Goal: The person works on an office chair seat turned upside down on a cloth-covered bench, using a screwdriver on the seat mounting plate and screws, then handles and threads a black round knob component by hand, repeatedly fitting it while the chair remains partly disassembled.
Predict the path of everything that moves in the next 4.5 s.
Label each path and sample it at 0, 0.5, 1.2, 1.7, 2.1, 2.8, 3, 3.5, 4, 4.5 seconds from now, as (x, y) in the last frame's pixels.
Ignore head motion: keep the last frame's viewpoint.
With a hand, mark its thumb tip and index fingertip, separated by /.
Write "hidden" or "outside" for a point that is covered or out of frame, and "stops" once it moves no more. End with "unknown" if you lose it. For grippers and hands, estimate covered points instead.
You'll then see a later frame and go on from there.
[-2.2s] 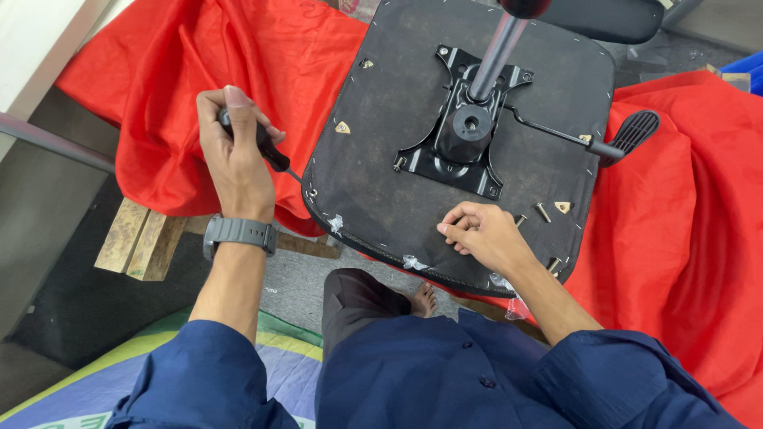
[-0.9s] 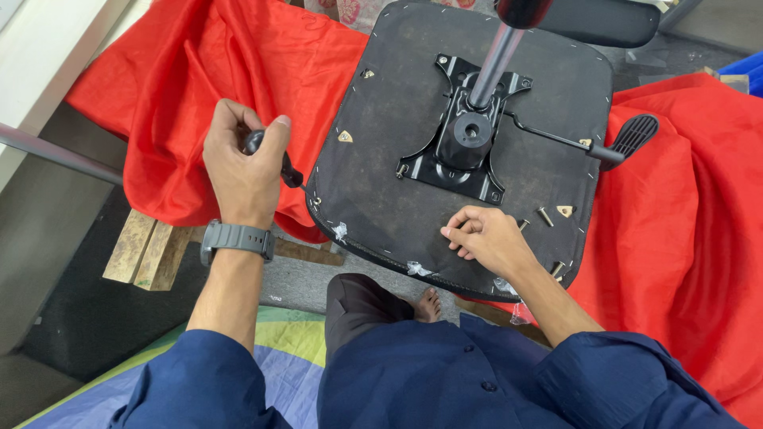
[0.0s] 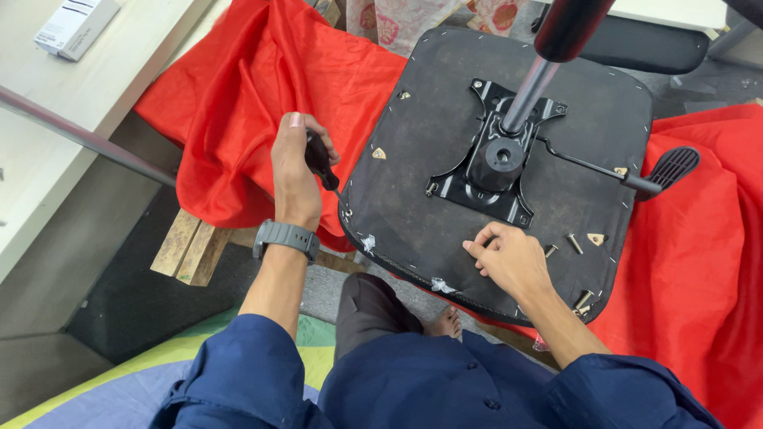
black-handled screwdriver: (320, 162) (328, 145) (329, 142) (325, 158) (329, 153) (313, 162) (311, 166) (330, 183) (330, 180) (325, 175)
left hand: (292, 114)/(320, 134) (354, 117)/(349, 138) (359, 107)/(368, 142) (318, 117)/(338, 136) (351, 131)/(336, 138) (345, 130)/(348, 161) (345, 139)/(337, 174) (309, 149)/(342, 170) (347, 175)/(332, 168) (334, 175)/(319, 162)
right hand: (466, 245)/(477, 251) (465, 246)/(479, 252) (459, 251)/(474, 254) (457, 251)/(475, 258) (459, 250)/(476, 263) (458, 250)/(471, 257) (429, 239)/(442, 232) (328, 209)/(339, 179) (329, 205)/(345, 188) (318, 203)/(330, 178)

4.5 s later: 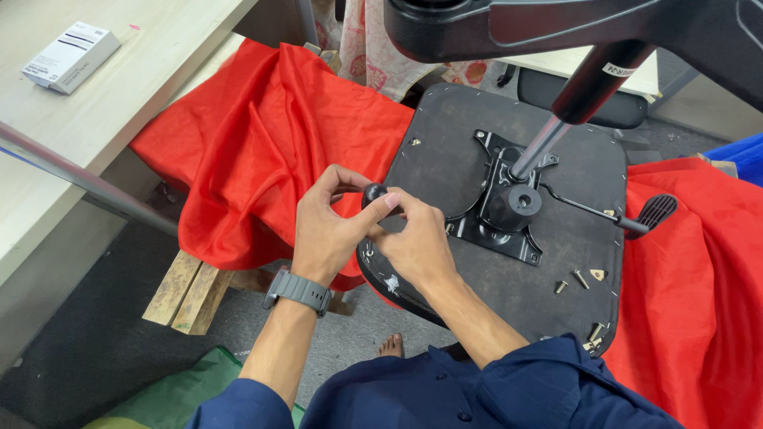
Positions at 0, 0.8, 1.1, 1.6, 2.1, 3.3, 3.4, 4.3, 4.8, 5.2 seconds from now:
left hand: (390, 198)/(369, 187) (388, 204)/(381, 182) (385, 201)/(369, 177) (391, 203)/(378, 187) (385, 198)/(375, 182) (387, 202)/(375, 180) (391, 203)/(371, 181) (389, 203)/(379, 181) (384, 198)/(382, 175) (389, 204)/(378, 183)
right hand: (365, 225)/(373, 203) (365, 221)/(373, 190) (361, 214)/(368, 188) (362, 218)/(372, 191) (363, 222)/(373, 186) (372, 218)/(386, 154) (372, 221)/(383, 162) (375, 217)/(393, 151) (378, 223)/(401, 147) (371, 218)/(401, 143)

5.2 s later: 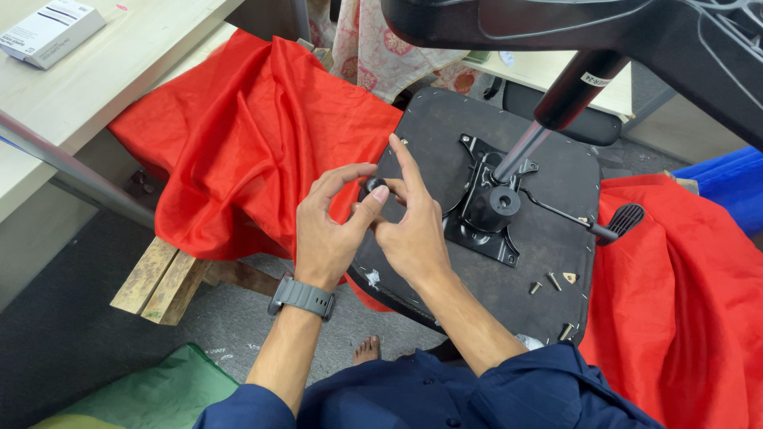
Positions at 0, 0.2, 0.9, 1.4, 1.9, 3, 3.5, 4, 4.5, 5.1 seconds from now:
black-handled screwdriver: (376, 192) (378, 193) (374, 185) (368, 192) (363, 193) (352, 197) (362, 196) (360, 197) (359, 185) (365, 186)
left hand: (382, 194)/(371, 173) (381, 191)/(375, 172) (380, 191)/(367, 174) (381, 195)/(368, 174) (370, 189)/(365, 170) (375, 190)/(349, 186) (373, 195)/(358, 182) (359, 188)/(364, 169) (371, 184)/(358, 160) (373, 187)/(354, 183)
right hand: (362, 208)/(396, 136) (369, 209)/(401, 131) (367, 205)/(400, 142) (362, 211)/(384, 147) (354, 211)/(362, 173) (344, 214)/(359, 190) (342, 216)/(355, 179) (349, 215)/(358, 179) (355, 202)/(379, 147) (354, 203)/(372, 153)

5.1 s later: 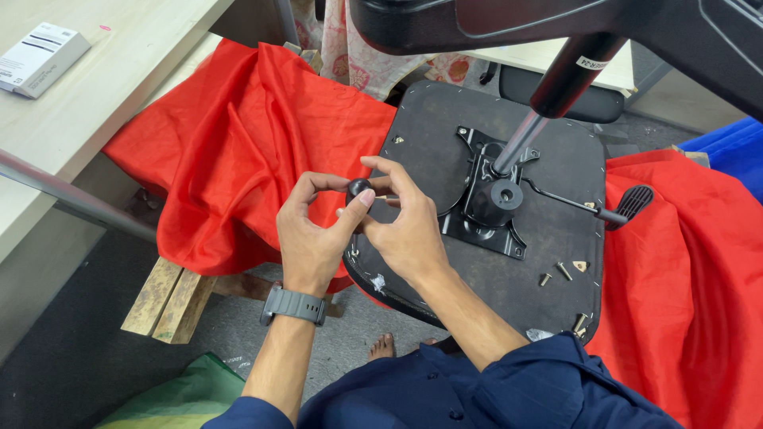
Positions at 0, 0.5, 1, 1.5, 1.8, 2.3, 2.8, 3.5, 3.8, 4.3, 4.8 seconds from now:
black-handled screwdriver: (359, 193) (349, 196) (341, 196) (357, 200) (356, 198) (362, 200) (359, 200) (349, 202) stops
left hand: (366, 194)/(347, 190) (362, 195)/(341, 186) (352, 193)/(351, 173) (350, 194)/(353, 175) (363, 200)/(347, 184) (373, 206)/(357, 184) (362, 194)/(359, 177) (358, 196)/(360, 180) (357, 194)/(354, 180) (351, 195)/(347, 182) (362, 203)/(349, 175)

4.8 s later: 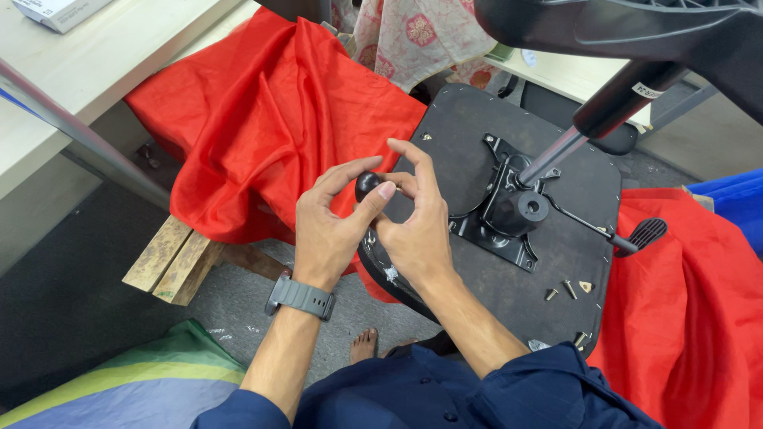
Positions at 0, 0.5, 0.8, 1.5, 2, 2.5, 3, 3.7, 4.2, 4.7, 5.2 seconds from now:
black-handled screwdriver: (370, 188) (381, 190) (383, 186) (382, 186) (382, 190) (381, 191) (379, 196) (380, 195) (380, 205) (389, 199) (387, 200)
left hand: (389, 192)/(378, 163) (384, 178)/(382, 161) (395, 183)/(384, 167) (385, 176)/(395, 161) (382, 179)/(389, 168) (383, 180)/(388, 169) (382, 186)/(392, 169) (394, 189)/(395, 174) (406, 193)/(384, 191) (389, 184)/(401, 173) (408, 192)/(383, 188)
right hand: (368, 206)/(393, 143) (368, 202)/(404, 142) (371, 200)/(415, 137) (370, 201)/(414, 139) (367, 199)/(407, 140) (365, 199)/(403, 142) (368, 206)/(400, 147) (369, 216)/(404, 157) (381, 221)/(415, 161) (384, 219)/(418, 158) (373, 217)/(412, 162)

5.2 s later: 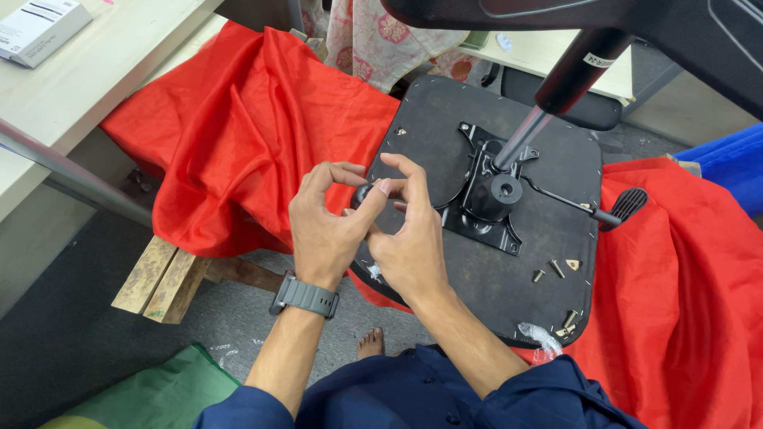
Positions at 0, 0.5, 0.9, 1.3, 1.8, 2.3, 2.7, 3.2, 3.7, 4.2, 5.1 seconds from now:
black-handled screwdriver: (364, 198) (377, 191) (377, 193) (379, 187) (368, 192) (366, 196) (368, 191) (370, 192) (372, 193) (368, 193) (368, 187)
left hand: (383, 187)/(359, 186) (385, 190)/(378, 176) (393, 192)/(369, 179) (385, 189)/(373, 167) (375, 191)/(374, 163) (387, 197)/(360, 183) (370, 189)/(366, 169) (364, 188)/(364, 165) (383, 197)/(364, 181) (392, 191)/(365, 177) (385, 186)/(377, 161)
right hand: (351, 216)/(385, 157) (357, 212)/(390, 155) (358, 207)/(397, 155) (370, 201)/(394, 154) (365, 210)/(370, 170) (351, 211)/(368, 182) (359, 208)/(362, 171) (354, 204)/(357, 172) (348, 214)/(355, 179) (358, 211)/(370, 179) (356, 206)/(364, 181)

